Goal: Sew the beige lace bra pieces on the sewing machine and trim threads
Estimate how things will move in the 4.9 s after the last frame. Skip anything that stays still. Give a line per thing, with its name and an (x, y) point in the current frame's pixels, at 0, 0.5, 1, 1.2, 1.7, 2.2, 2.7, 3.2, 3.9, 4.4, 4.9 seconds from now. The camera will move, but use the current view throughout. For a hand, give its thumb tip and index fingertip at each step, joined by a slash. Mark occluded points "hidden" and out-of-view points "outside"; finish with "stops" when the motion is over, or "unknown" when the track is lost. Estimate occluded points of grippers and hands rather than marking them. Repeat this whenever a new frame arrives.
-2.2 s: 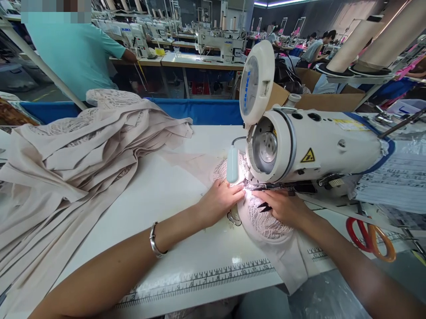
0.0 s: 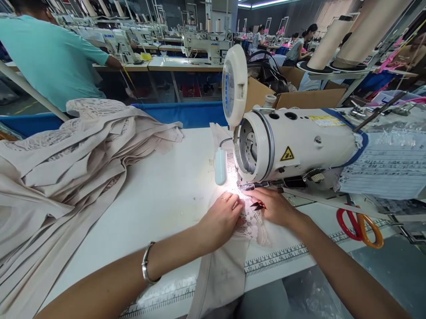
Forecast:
beige lace bra: (236, 197) (228, 188) (225, 182) (225, 181) (222, 178) (218, 176) (216, 172) (213, 170) (209, 165) stops
beige lace bra: (75, 131) (75, 131) (75, 131) (75, 131) (75, 131) (75, 131) (75, 131) (75, 131) (75, 131) (75, 131) (63, 147)
black and orange thread snips: (258, 206) (260, 213) (262, 215) (261, 213) (260, 214) (261, 214) (265, 215) (264, 214) (264, 211) (269, 227) (277, 248)
left hand: (238, 211)/(244, 208) (239, 212)/(242, 209) (231, 202)/(235, 207) (231, 201)/(236, 204) (234, 201)/(234, 203) (236, 205)/(236, 205) (237, 212)/(246, 212) (232, 207)/(242, 202) (220, 193)/(237, 191) (122, 161)/(102, 142) (33, 157)/(33, 151)
right hand: (259, 202)/(243, 195) (264, 201)/(245, 203) (261, 200)/(243, 204) (262, 200)/(243, 202) (262, 200)/(244, 202) (262, 201)/(245, 202) (253, 204)/(247, 208) (262, 203)/(247, 206) (263, 201)/(246, 202) unknown

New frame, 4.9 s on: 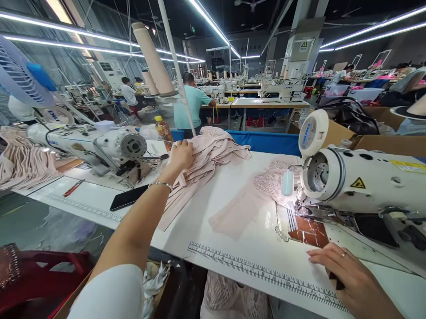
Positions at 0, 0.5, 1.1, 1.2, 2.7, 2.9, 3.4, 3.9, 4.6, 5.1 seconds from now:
beige lace bra: (200, 149) (229, 152) (286, 267) (287, 270) (280, 259) (279, 264) (271, 255) (295, 263) (306, 251) (304, 253)
black and orange thread snips: (337, 281) (369, 291) (291, 280) (294, 272) (284, 257) (294, 265) (273, 267) (315, 277) (312, 226) (303, 231)
left hand: (193, 151)/(192, 148) (203, 150)/(212, 144) (284, 290)/(274, 295) (286, 289)/(283, 278) (276, 260)/(272, 276) (263, 230)/(269, 245) (271, 218)/(260, 222) (285, 254)/(299, 250) (299, 238)/(298, 219) (300, 244)/(300, 225)
right hand: (341, 275)/(311, 260) (326, 261)/(313, 268) (298, 290)/(277, 276) (293, 277)/(280, 264) (279, 249)/(287, 262) (279, 262)/(294, 279) (269, 267)/(272, 270) (310, 279)/(312, 285) (305, 221)/(310, 228) (310, 225)/(300, 222)

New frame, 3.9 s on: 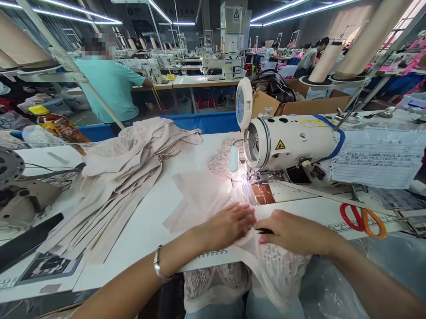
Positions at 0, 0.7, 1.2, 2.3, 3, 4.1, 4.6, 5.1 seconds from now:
beige lace bra: (250, 229) (257, 213) (257, 214) (259, 215) (257, 211) (259, 206) (257, 205) (258, 201)
black and orange thread snips: (265, 231) (260, 190) (255, 197) (256, 197) (253, 192) (263, 201) (263, 199) (263, 196)
left hand: (242, 223)/(252, 215) (252, 204)/(250, 189) (254, 208)/(252, 192) (252, 206)/(251, 191) (241, 199)/(248, 198) (250, 207)/(250, 201) (254, 210)/(250, 196) (253, 205)/(251, 192)
right hand: (262, 235)/(264, 239) (255, 188)/(259, 192) (258, 190)/(252, 191) (261, 196)/(253, 189) (258, 189)/(251, 189) (269, 200)/(251, 187) (272, 198)/(252, 189) (269, 192)/(252, 190)

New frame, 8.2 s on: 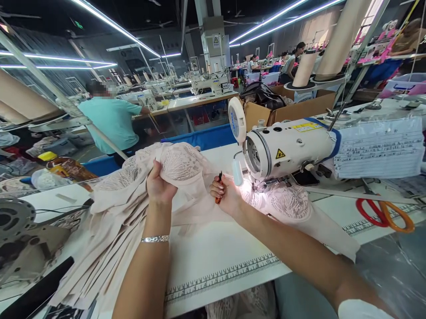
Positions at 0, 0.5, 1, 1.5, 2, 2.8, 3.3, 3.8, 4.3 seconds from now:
beige lace bra: (183, 168) (176, 246) (259, 318) outside outside outside outside outside outside
black and orange thread snips: (219, 188) (248, 213) outside outside (328, 300) outside outside outside outside
left hand: (154, 156)/(168, 151) (139, 221)/(160, 196) (243, 317)/(264, 313) outside outside outside outside outside outside
right hand: (216, 171)/(219, 180) (232, 198)/(233, 219) outside outside (325, 318)/outside outside outside outside outside

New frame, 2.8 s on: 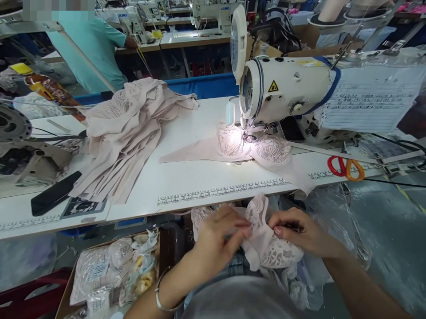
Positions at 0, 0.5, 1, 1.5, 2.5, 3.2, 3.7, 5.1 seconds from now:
beige lace bra: (263, 241) (257, 229) (248, 238) (246, 223) (258, 240) (256, 232) (256, 231) (256, 234)
black and orange thread snips: (293, 229) (282, 240) (282, 236) (294, 224) (270, 223) (279, 216) (278, 211) (260, 214)
left hand: (252, 226)/(252, 223) (248, 223)/(252, 225) (236, 214)/(235, 218) (223, 210)/(224, 213) (260, 231)/(252, 239) (251, 224)/(244, 232) (249, 221)/(240, 232) (257, 216)/(256, 224)
right hand: (274, 227)/(277, 240) (263, 225)/(257, 227) (263, 234)/(268, 244) (276, 215)/(281, 225) (250, 228)/(253, 228) (261, 220)/(264, 223) (259, 213)/(269, 217) (250, 213)/(255, 217)

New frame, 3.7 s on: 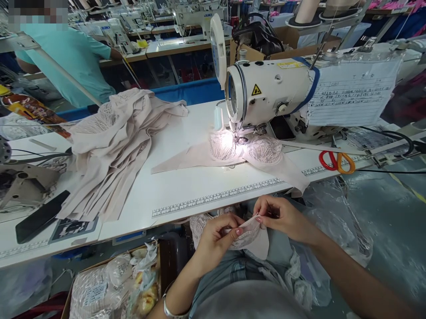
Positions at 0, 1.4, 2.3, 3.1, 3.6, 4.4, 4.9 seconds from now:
beige lace bra: (252, 237) (252, 240) (276, 252) (241, 223) (221, 219) (221, 219) hidden
black and orange thread snips: (273, 213) (255, 218) (305, 258) (253, 217) (263, 144) (255, 154) (253, 157)
left hand: (245, 227)/(237, 238) (253, 221)/(253, 229) (264, 250)/(274, 221) (215, 218)/(218, 210) (234, 158)/(238, 159) (233, 154)/(236, 152) (228, 149)/(232, 151)
right hand: (255, 217)/(265, 220) (245, 219)/(252, 221) (288, 288)/(299, 258) (260, 214)/(249, 212) (258, 143)/(259, 140) (261, 149)/(240, 148) (258, 152)/(240, 149)

